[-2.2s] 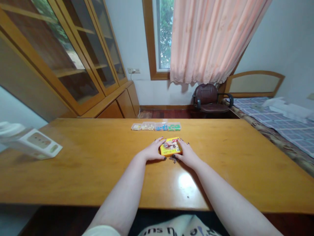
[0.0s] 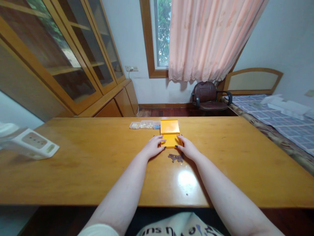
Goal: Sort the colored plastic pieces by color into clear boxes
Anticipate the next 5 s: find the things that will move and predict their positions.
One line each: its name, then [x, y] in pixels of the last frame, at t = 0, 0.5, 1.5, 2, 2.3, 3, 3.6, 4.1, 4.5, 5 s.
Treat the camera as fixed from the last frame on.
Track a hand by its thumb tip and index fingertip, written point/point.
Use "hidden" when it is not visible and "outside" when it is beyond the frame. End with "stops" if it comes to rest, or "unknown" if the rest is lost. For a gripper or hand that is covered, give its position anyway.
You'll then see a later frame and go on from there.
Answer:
small brown plastic piece: hidden hidden [169, 151] [167, 140] stops
small brown plastic piece: hidden hidden [182, 151] [180, 144] [173, 144] stops
left hand: [165, 148]/[166, 142] [166, 149]/[168, 149] [169, 151]/[168, 152] [168, 155]/[168, 154] [168, 157]/[169, 156] [168, 149]/[167, 149] [171, 158]/[171, 158] [170, 157]/[171, 158] [170, 152]/[170, 152] [172, 155]/[172, 154]
right hand: [177, 146]/[176, 135] [182, 146]/[181, 146] [183, 152]/[182, 154] [181, 145]/[180, 147] [184, 146]/[184, 147] [190, 154]/[190, 154] [189, 152]/[187, 153] [182, 144]/[182, 145] [186, 153]/[182, 153] [185, 154]/[183, 155]

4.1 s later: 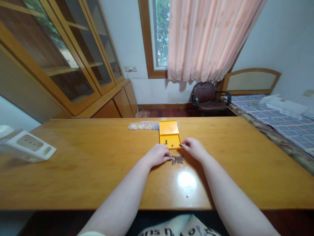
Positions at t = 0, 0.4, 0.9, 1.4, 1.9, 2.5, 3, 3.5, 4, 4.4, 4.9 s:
left hand: [170, 158]/[170, 159] [170, 153]/[169, 153] [172, 156]/[172, 155] [171, 156]/[170, 156] [172, 154]/[171, 153] [172, 157]/[171, 156] [172, 154]/[170, 154] [168, 159]/[168, 156] [169, 153]/[168, 153] [167, 146]/[168, 145] [173, 156]/[172, 155]
right hand: [182, 145]/[182, 146] [185, 154]/[182, 155] [185, 155]/[182, 156] [181, 146]/[179, 144] [180, 155]/[178, 156] [179, 154]/[178, 156] [179, 154]/[177, 155] [177, 152]/[177, 154] [178, 151]/[179, 153] [179, 152]/[178, 155] [174, 154]/[174, 155]

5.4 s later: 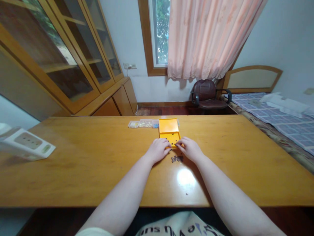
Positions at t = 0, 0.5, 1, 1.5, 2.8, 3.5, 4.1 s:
left hand: [170, 149]/[171, 148] [171, 157]/[173, 156] [171, 156]/[172, 157] [168, 148]/[169, 146] [173, 157]/[174, 156] [172, 154]/[172, 154] [172, 152]/[175, 150]
right hand: [177, 145]/[176, 146] [184, 152]/[181, 153] [181, 144]/[179, 144] [177, 157]/[173, 157] [177, 154]/[176, 156] [178, 151]/[178, 152] [178, 152]/[177, 155]

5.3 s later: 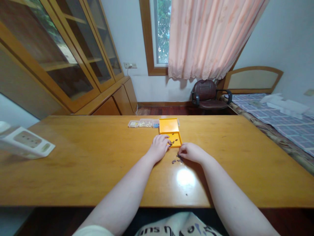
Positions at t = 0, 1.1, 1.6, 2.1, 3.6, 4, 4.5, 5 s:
left hand: [169, 146]/[170, 144] [171, 159]/[172, 160] [172, 157]/[172, 157] [172, 157]/[172, 153] [170, 157]/[170, 157] [171, 157]/[171, 157] [171, 157]/[175, 155] [171, 158]/[172, 158]
right hand: [181, 154]/[179, 156] [179, 154]/[178, 155] [183, 143]/[183, 145] [185, 150]/[184, 152] [184, 153]/[183, 154] [183, 152]/[183, 154] [182, 150]/[181, 151] [181, 154]/[179, 156]

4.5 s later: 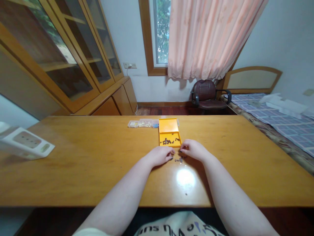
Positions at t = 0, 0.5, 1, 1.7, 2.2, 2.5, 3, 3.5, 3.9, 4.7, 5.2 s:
left hand: [171, 157]/[174, 155] [171, 158]/[172, 158] [172, 156]/[171, 156] [173, 155]/[173, 154] [174, 159]/[175, 159] [174, 156]/[174, 156] [173, 153]/[175, 150] [178, 160]/[177, 159] [175, 157]/[175, 157] [179, 162]/[181, 160] [178, 160]/[178, 160]
right hand: [181, 150]/[181, 150] [180, 154]/[179, 155] [179, 152]/[179, 154] [184, 155]/[180, 155] [181, 154]/[179, 155] [180, 143]/[178, 142] [187, 158]/[186, 155] [188, 155]/[185, 156] [182, 142]/[180, 141] [184, 152]/[183, 153] [184, 155]/[182, 155]

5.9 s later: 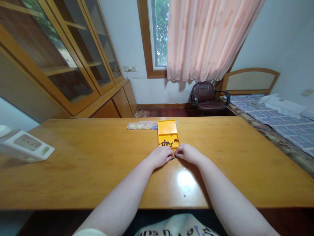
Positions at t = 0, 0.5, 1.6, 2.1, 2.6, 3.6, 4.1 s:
yellow hinged plastic box: [168, 135] [168, 135] [168, 135] [168, 135] [168, 135] [171, 144] [167, 141]
left hand: [172, 158]/[173, 158] [166, 146]/[168, 144] [174, 158]/[174, 158] [172, 150]/[172, 150] [167, 150]/[160, 132] [166, 153]/[157, 131] [164, 146]/[165, 137]
right hand: [177, 155]/[175, 157] [177, 155]/[176, 157] [179, 140]/[179, 142] [179, 139]/[178, 140] [182, 136]/[182, 132] [181, 137]/[177, 133] [172, 141]/[172, 134]

